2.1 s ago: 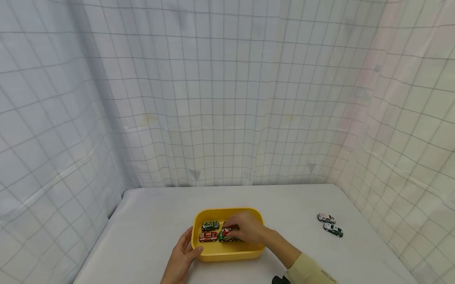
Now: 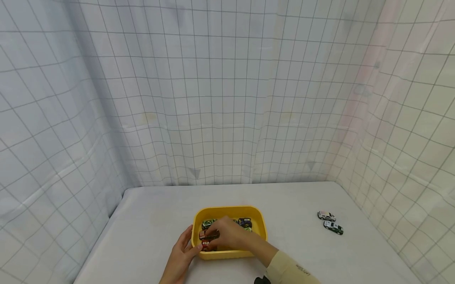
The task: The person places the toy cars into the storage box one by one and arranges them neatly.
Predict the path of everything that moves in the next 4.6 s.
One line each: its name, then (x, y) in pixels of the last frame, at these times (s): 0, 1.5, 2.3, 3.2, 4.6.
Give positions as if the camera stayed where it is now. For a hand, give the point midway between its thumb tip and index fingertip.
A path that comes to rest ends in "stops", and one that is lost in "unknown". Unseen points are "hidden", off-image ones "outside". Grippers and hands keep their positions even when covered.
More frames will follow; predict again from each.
right hand: (198, 241) (227, 231) (246, 223) (276, 217) (317, 222)

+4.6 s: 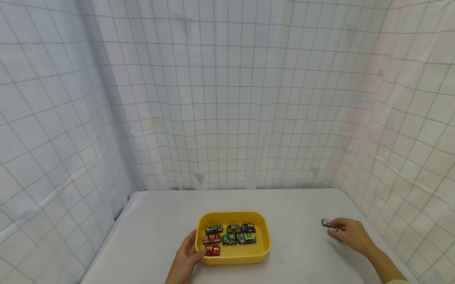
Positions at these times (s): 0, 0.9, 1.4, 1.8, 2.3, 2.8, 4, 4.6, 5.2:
white and dark green toy car: (336, 231) (337, 232) (336, 232) (331, 229) (319, 225) (308, 223) (277, 221) (260, 224) (239, 238)
right hand: (321, 229) (327, 233) (326, 232) (320, 228) (308, 225) (297, 224) (265, 221) (248, 225) (227, 239)

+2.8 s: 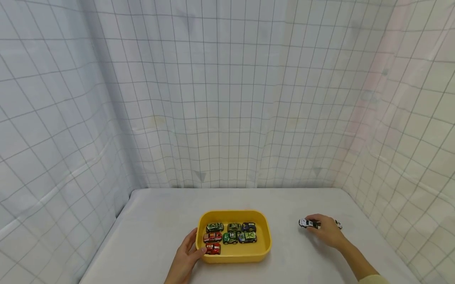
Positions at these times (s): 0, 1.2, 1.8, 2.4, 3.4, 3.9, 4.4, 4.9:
white and dark green toy car: (309, 223) (278, 220) (261, 224) (239, 236) (233, 248) stops
right hand: (298, 224) (266, 221) (249, 224) (228, 238) (221, 249) (220, 249) (224, 244) (234, 237)

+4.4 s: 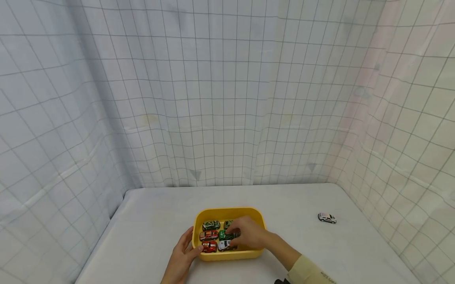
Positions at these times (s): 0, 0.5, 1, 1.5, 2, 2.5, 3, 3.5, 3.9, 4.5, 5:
right hand: (220, 240) (230, 232) (242, 226) (252, 221) (269, 217) (282, 214) (298, 213) (310, 211) (316, 211) stops

